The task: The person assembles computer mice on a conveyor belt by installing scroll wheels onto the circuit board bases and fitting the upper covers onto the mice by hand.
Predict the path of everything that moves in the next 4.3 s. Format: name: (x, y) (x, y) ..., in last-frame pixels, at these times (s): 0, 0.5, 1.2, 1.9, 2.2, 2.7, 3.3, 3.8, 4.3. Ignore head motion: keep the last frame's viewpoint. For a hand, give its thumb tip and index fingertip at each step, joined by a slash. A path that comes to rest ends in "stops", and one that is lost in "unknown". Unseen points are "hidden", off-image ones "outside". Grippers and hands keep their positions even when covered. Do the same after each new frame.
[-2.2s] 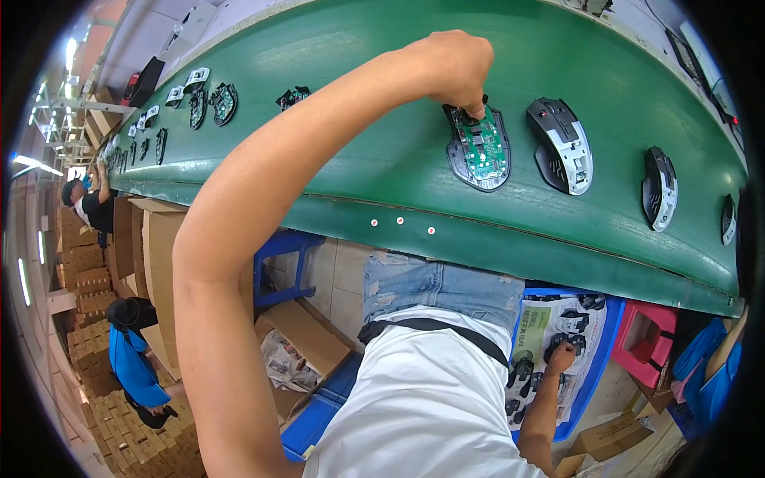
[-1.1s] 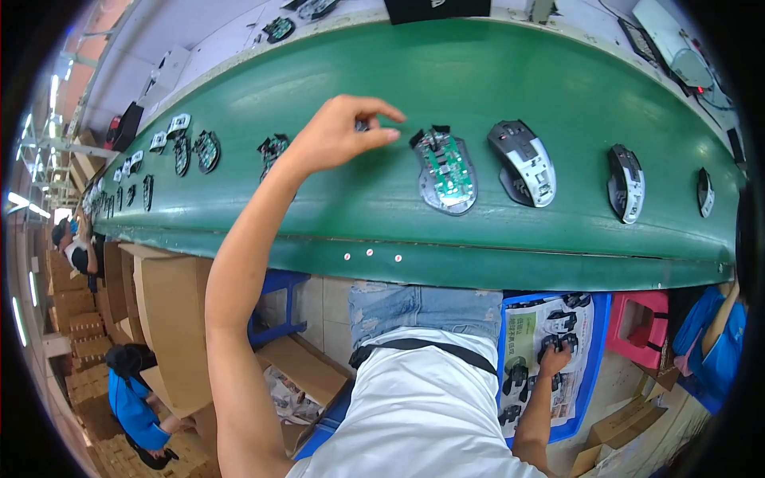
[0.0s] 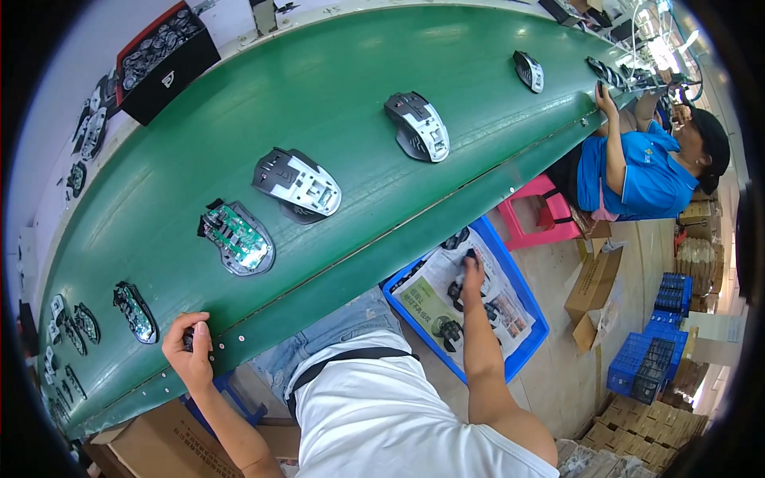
black and silver mouse cover: (472, 258) (320, 241) (220, 258) stops
handful of scroll wheels: (190, 339) (207, 351) (222, 355) (207, 354) (187, 371) (167, 379) (213, 365) (205, 372) (189, 373)
black scroll wheel: hidden hidden hidden hidden hidden hidden hidden (200, 338) (151, 267)
left hand: (201, 322)/(203, 318) (215, 330)/(212, 326) (225, 332)/(220, 331) (207, 341)/(206, 329) (190, 360)/(192, 337) (154, 371)/(150, 351) (187, 359)/(191, 315) (183, 362)/(186, 349) (179, 358)/(189, 360)
right hand: (466, 258)/(471, 255) (332, 248)/(317, 197) (227, 228)/(222, 170) (267, 277)/(256, 250) (468, 309)/(429, 308) (464, 294)/(468, 282) (289, 373)/(263, 366) (198, 363)/(170, 350) (145, 284)/(132, 274)

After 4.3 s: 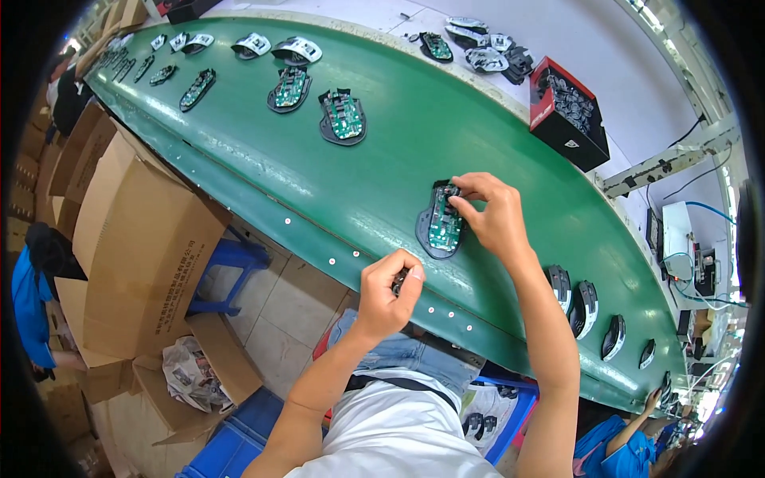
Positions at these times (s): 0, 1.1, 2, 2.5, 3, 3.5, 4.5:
black and silver mouse cover: hidden hidden hidden hidden (464, 422) (474, 419) (487, 233)
handful of scroll wheels: (399, 282) hidden (405, 211) hidden hidden hidden (408, 264)
left hand: (419, 269)/(414, 277) (424, 233)/(425, 190) (424, 220)/(439, 191) (418, 227)/(437, 204) (385, 218)/(395, 211) (393, 226)/(403, 223) (422, 251)/(433, 247)
right hand: (454, 199)/(456, 181) (459, 202)/(459, 181) (473, 205)/(483, 175) (524, 417)/(515, 421) (455, 429)/(473, 426) (467, 420)/(482, 422) (477, 238)/(500, 206)

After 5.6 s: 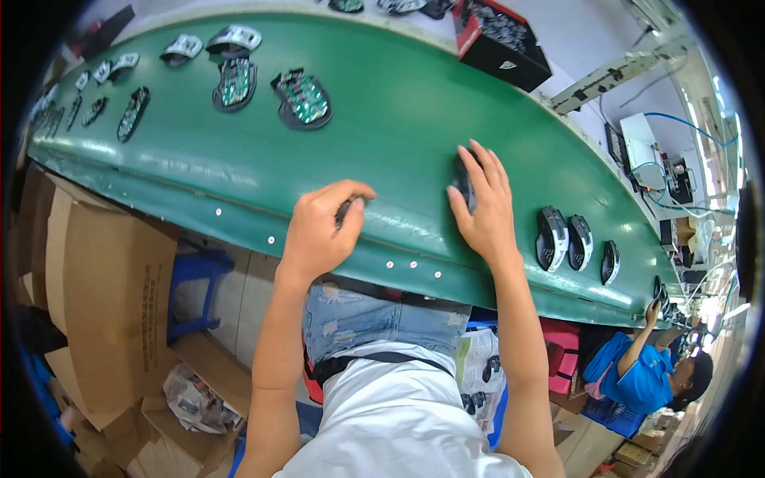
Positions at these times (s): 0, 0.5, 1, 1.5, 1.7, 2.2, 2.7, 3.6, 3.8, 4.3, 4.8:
black and silver mouse cover: (464, 183) (547, 209) stops
black and silver mouse cover: hidden (510, 367) (510, 367) (482, 366) (485, 368) (499, 367) (531, 386) (492, 217) stops
mouse base with green circuit board: (302, 99) (302, 99) (302, 99) (302, 99) (302, 99) (337, 111) (448, 191) stops
handful of scroll wheels: (343, 213) (416, 300) (452, 318) hidden hidden hidden hidden hidden (337, 221) (337, 211) (343, 216)
black scroll wheel: hidden hidden hidden hidden hidden hidden hidden (400, 249) (416, 219) (451, 153) (457, 162)
left hand: (358, 204)/(366, 197) (424, 283)/(442, 251) (456, 320)/(467, 291) (259, 96)/(263, 109) (245, 55)/(215, 67) (327, 85)/(299, 85) (423, 158)/(428, 152) (349, 201)/(349, 212) (352, 206)/(349, 215) (358, 194)/(353, 205) (365, 201)/(360, 209)
right hand: (452, 194)/(466, 152) (414, 316)/(426, 277) (454, 339)/(477, 308) (481, 372)/(499, 364) (477, 374)/(490, 365) (491, 366)/(509, 363) (545, 392)/(534, 372) (423, 252)/(432, 213) (398, 262)/(397, 243) (452, 163)/(446, 138) (457, 170)/(457, 150)

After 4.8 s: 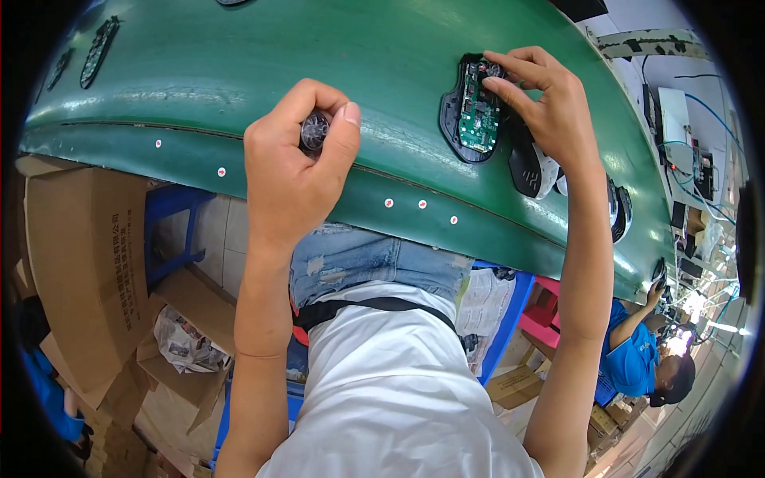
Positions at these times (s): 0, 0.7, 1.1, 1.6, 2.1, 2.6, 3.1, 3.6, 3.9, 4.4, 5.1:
black and silver mouse cover: (534, 165) (534, 165) (534, 165) (534, 165) (564, 151) (505, 104) (552, 117) (547, 131) (544, 128) (552, 140) (560, 140)
handful of scroll wheels: (314, 131) (310, 138) (346, 121) (372, 133) (396, 145) hidden hidden hidden hidden hidden hidden
black scroll wheel: (491, 71) (487, 75) (498, 79) (492, 76) (503, 83) hidden hidden hidden hidden hidden hidden
left hand: (351, 108)/(343, 121) (351, 116)/(342, 126) (379, 104)/(387, 82) (443, 103)/(472, 71) (411, 136)/(419, 126) (426, 140)/(437, 131) (425, 143)/(434, 136) (418, 144)/(431, 137) (421, 147)/(430, 142) (427, 149)/(438, 146) (424, 149)/(433, 141)
right hand: (489, 81)/(491, 56) (489, 86)/(492, 36) (523, 102)/(525, 75) (494, 95)/(497, 64) (543, 147)/(564, 110) (497, 98)/(516, 67) (545, 110)/(560, 82) (540, 138)/(551, 96) (533, 133)/(549, 95) (578, 115)/(583, 93) (551, 148)/(560, 106)

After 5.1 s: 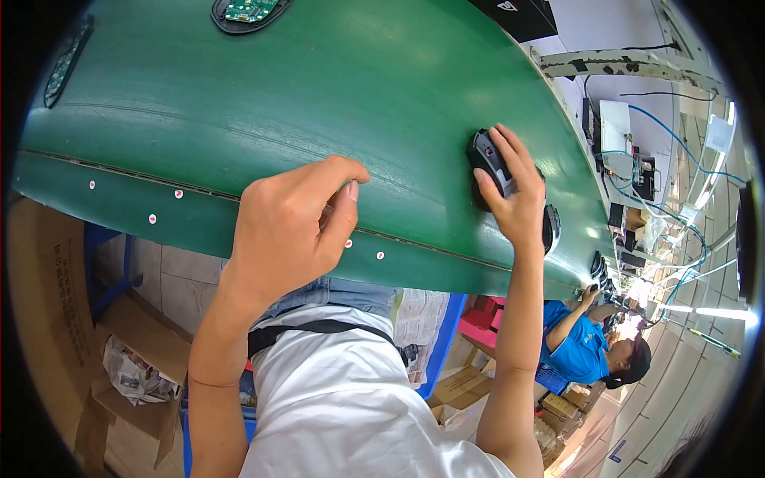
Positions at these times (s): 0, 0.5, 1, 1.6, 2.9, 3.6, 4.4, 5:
black and silver mouse cover: (491, 165) (490, 167) (497, 167) (505, 175) (553, 221) stops
mouse base with green circuit board: (250, 12) (250, 12) (250, 12) (250, 12) (378, 67) (440, 176) (441, 168) (436, 164)
black scroll wheel: hidden hidden hidden hidden hidden (445, 139) (434, 129) (429, 126)
left hand: (347, 187)/(357, 179) (352, 189)/(362, 182) (358, 192)/(370, 187) (364, 183)/(371, 178) (372, 105)/(328, 69) (394, 200)/(398, 164) (389, 214)/(417, 186) (390, 217)/(414, 184)
right hand: (481, 172)/(494, 132) (507, 141)/(507, 109) (500, 166)/(504, 138) (494, 177)/(511, 147) (445, 198)/(430, 188) (441, 149)/(452, 124) (441, 142)/(438, 115) (437, 140)/(441, 113)

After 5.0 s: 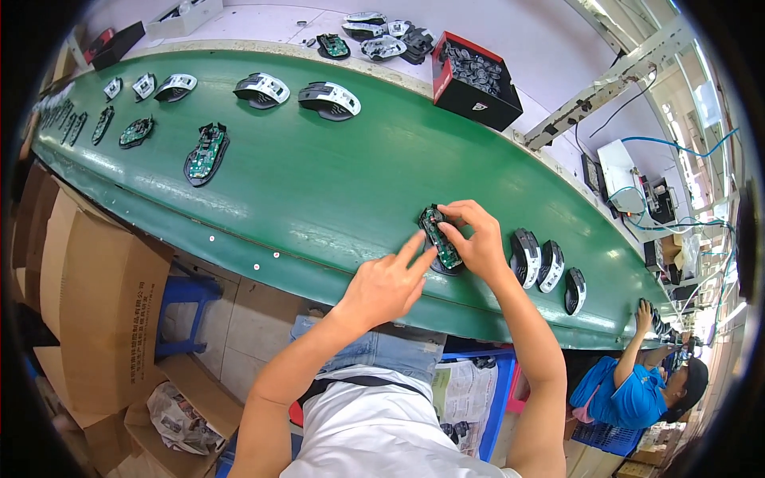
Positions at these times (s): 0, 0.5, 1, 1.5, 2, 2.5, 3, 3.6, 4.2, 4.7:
black and silver mouse cover: (329, 100) (329, 100) (329, 100) (330, 100) (480, 141) (517, 223) (487, 230) (482, 234) (495, 242) (495, 242)
mouse base with green circuit board: (441, 239) (419, 255) (419, 251) (475, 234) (475, 234) (475, 234) (475, 234) hidden hidden hidden
black scroll wheel: (438, 216) (426, 230) (427, 222) hidden hidden hidden hidden hidden hidden hidden
left hand: (419, 282)/(431, 256) (403, 269)/(414, 242) (399, 264)/(416, 242) (402, 287)/(405, 275) (453, 284)/(454, 254) (456, 291)/(457, 281) (443, 291)/(445, 287) (444, 297)/(445, 293) (432, 277)/(440, 268) (400, 268)/(402, 248)
right hand: (445, 225)/(443, 206) (431, 240)/(436, 224) (430, 233)/(430, 213) (322, 118)/(323, 88) (517, 117)/(485, 89) (506, 227)/(524, 197) (481, 234)/(493, 202) (494, 221)/(493, 203) (509, 254)/(513, 237) (401, 305)/(411, 282)

